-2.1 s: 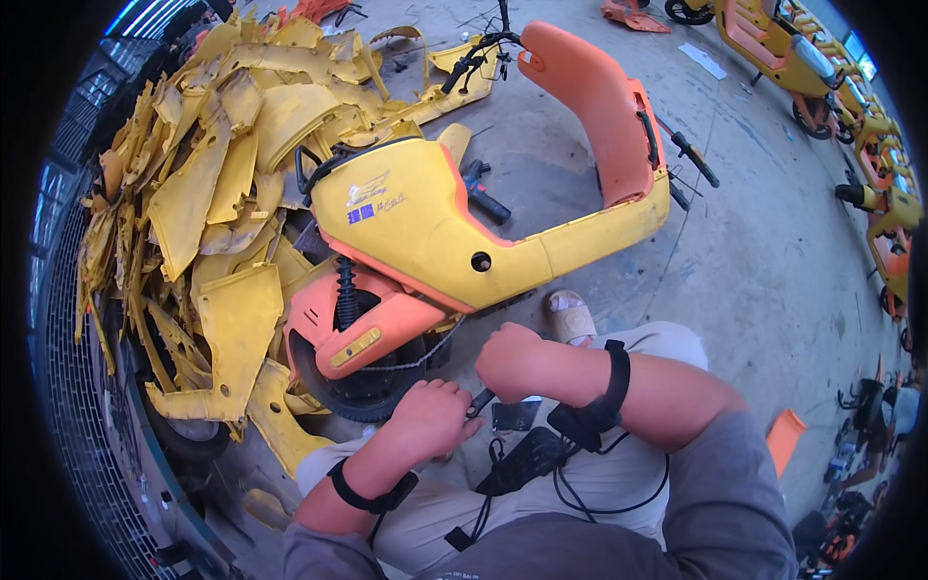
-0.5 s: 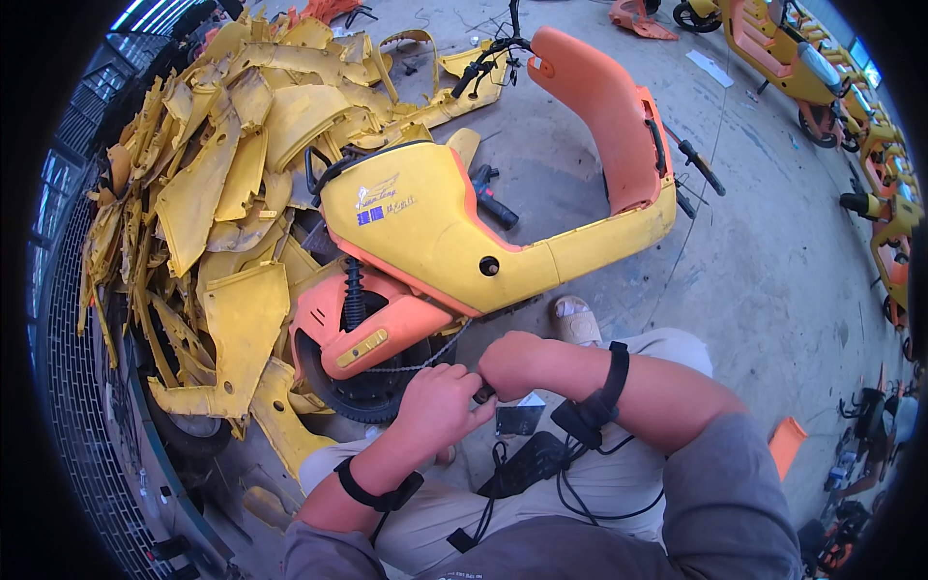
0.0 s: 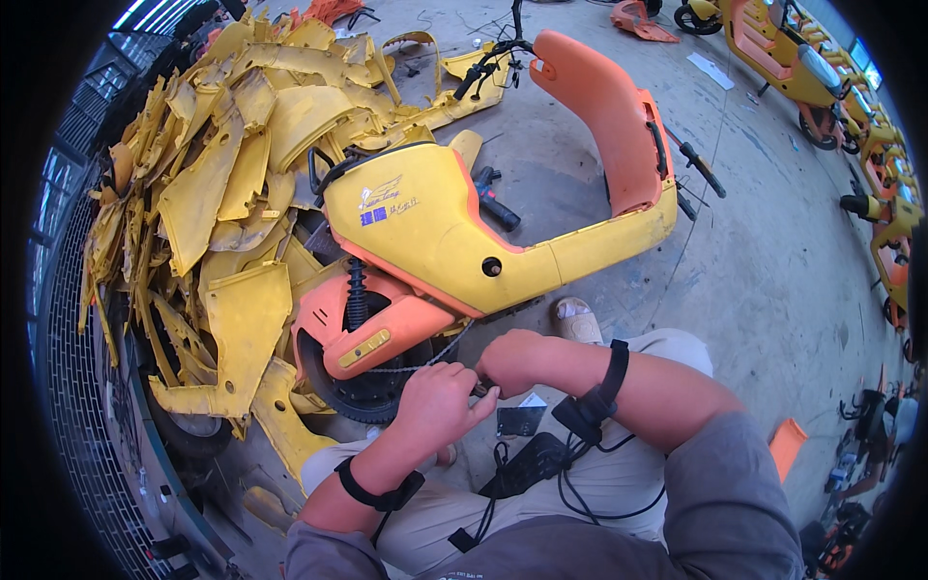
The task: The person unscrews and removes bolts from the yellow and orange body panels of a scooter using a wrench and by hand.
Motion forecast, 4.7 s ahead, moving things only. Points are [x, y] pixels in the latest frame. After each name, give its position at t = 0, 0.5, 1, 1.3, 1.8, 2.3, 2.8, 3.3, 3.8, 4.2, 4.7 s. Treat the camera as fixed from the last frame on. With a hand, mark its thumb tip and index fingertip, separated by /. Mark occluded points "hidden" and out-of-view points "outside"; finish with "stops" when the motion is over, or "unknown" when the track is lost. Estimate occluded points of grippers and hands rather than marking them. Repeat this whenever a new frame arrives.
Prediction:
black metal crank arm: [480, 389] [479, 388] [478, 383] [496, 372] hidden hidden hidden hidden hidden hidden hidden
left hand: [492, 397]/[466, 394] [493, 392]/[465, 393] [488, 386]/[459, 386] [505, 378]/[477, 374] [478, 387]/[457, 384] [472, 385]/[453, 384] [476, 376]/[454, 375] stops
right hand: [505, 390]/[493, 383] [508, 387]/[505, 378] [531, 346]/[525, 340] [560, 363]/[561, 356] [575, 367]/[584, 349] [579, 370]/[580, 343] [577, 368]/[584, 340] [571, 371]/[578, 348] [585, 353]/[591, 342] [577, 368]/[586, 348] [585, 359]/[589, 348]

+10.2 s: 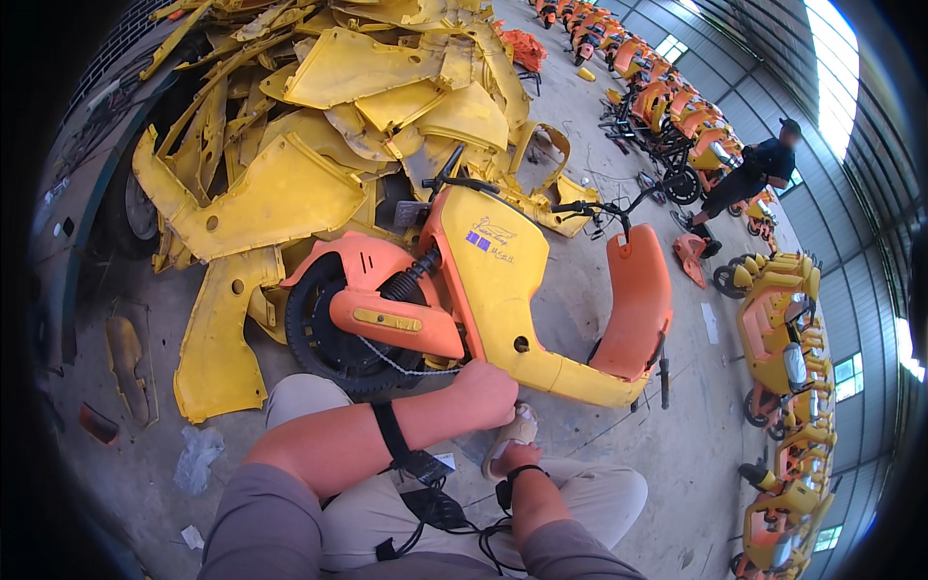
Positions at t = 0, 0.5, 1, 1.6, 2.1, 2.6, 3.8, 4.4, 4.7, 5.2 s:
black metal crank arm: hidden hidden hidden [478, 399] [492, 380] [503, 362] [486, 365] [466, 372] [461, 375] [462, 381]
right hand: [501, 460]/[515, 448] [503, 459]/[513, 448] [492, 459]/[507, 448] [516, 381]/[514, 380] [555, 358]/[560, 343] [523, 372]/[522, 355] [486, 383]/[493, 384] [470, 389]/[481, 389] [469, 395]/[474, 390] [466, 399]/[478, 396]

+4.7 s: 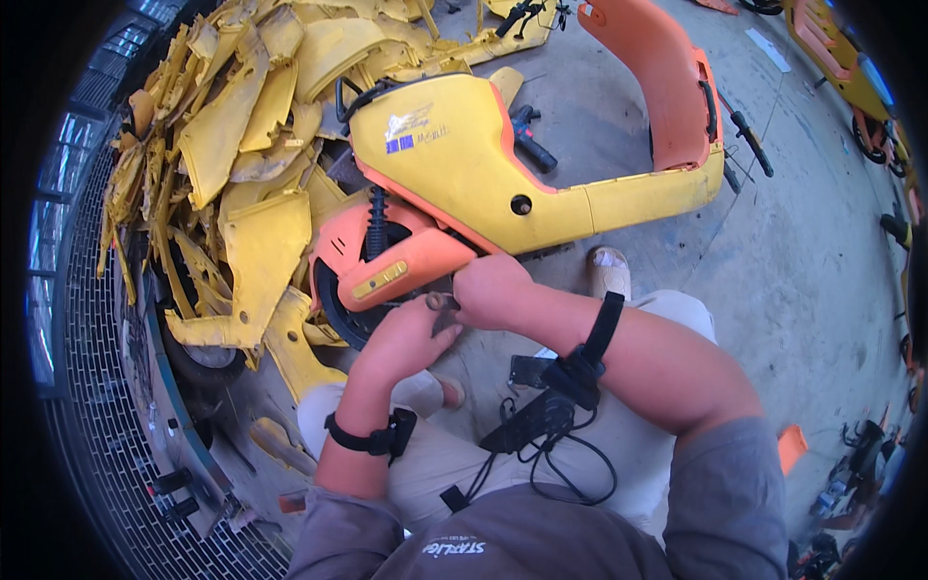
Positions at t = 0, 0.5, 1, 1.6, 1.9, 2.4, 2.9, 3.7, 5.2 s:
black metal crank arm: [444, 302] [448, 307] [440, 300] [431, 292] [427, 292] [433, 298] [426, 303] [428, 299] [422, 276]
left hand: [455, 330]/[454, 313] [456, 330]/[455, 321] [448, 330]/[449, 325] [441, 310]/[429, 304] [442, 308]/[430, 301] [437, 320]/[430, 304] [437, 325]/[430, 309] [439, 319]/[429, 306] [418, 293]/[411, 288]
right hand: [466, 315]/[477, 302] [465, 322]/[485, 307] [456, 320]/[469, 305] [452, 313]/[464, 298] [449, 316]/[463, 297] [445, 317]/[466, 299] [447, 317]/[462, 303] [448, 315]/[461, 300] [427, 299]/[461, 283]

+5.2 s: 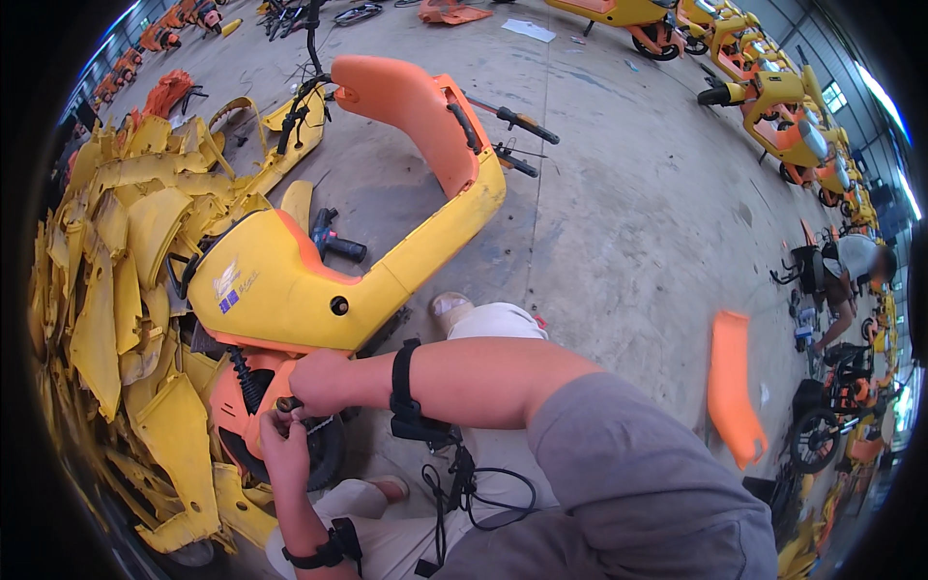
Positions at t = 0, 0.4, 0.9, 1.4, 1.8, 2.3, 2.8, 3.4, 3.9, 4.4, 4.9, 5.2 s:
black metal crank arm: [289, 405] [279, 411] [268, 400] [348, 309] [389, 328] [379, 308] [343, 327] [339, 330] [326, 326] stops
left hand: [294, 420]/[288, 418] [280, 426]/[276, 425] [278, 437]/[272, 437] [356, 450]/[355, 444] [371, 441]/[370, 431] [377, 450]/[379, 439] [377, 456]/[378, 443] [379, 448]/[382, 437] [380, 442]/[383, 432] stops
right hand: [300, 421]/[320, 395] [292, 430]/[309, 404] [288, 420]/[294, 395] [355, 315]/[382, 296] [395, 300]/[398, 309] [378, 293]/[382, 289] [354, 312]/[348, 300] [356, 319]/[350, 308] [340, 317]/[346, 308] [345, 326]/[340, 307] [342, 343]/[328, 319] [346, 344]/[326, 320]

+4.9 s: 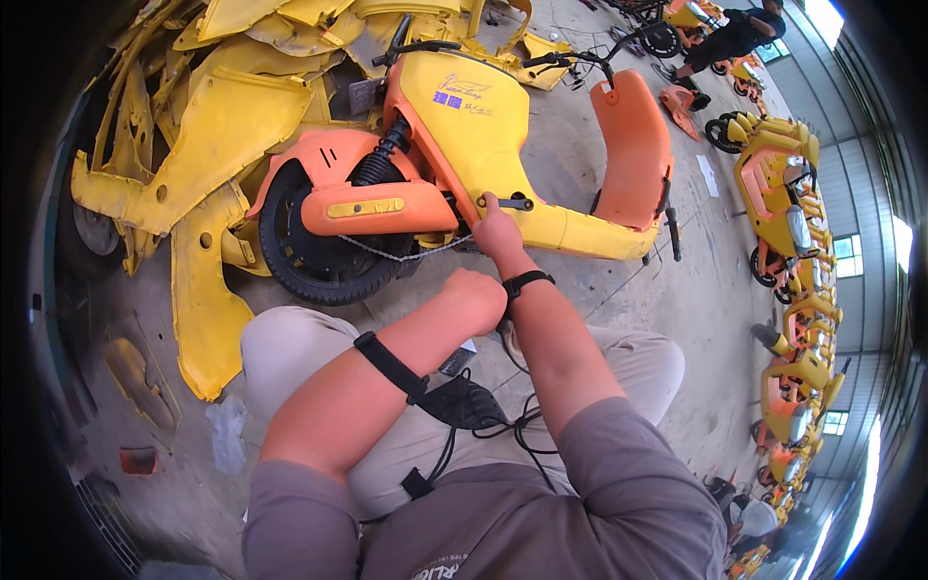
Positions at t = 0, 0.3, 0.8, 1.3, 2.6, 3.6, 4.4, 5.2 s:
left hand: [483, 313]/[481, 311] [476, 313]/[477, 310] [473, 308]/[474, 301] [469, 302]/[468, 292] [438, 313]/[438, 295] [434, 324]/[431, 307] [458, 353]/[447, 333] [435, 370]/[421, 351]
right hand: [484, 223]/[489, 198] [486, 227]/[489, 197] [486, 227]/[488, 199] [483, 227]/[486, 200] [437, 294]/[439, 297] [427, 374]/[430, 369] unknown

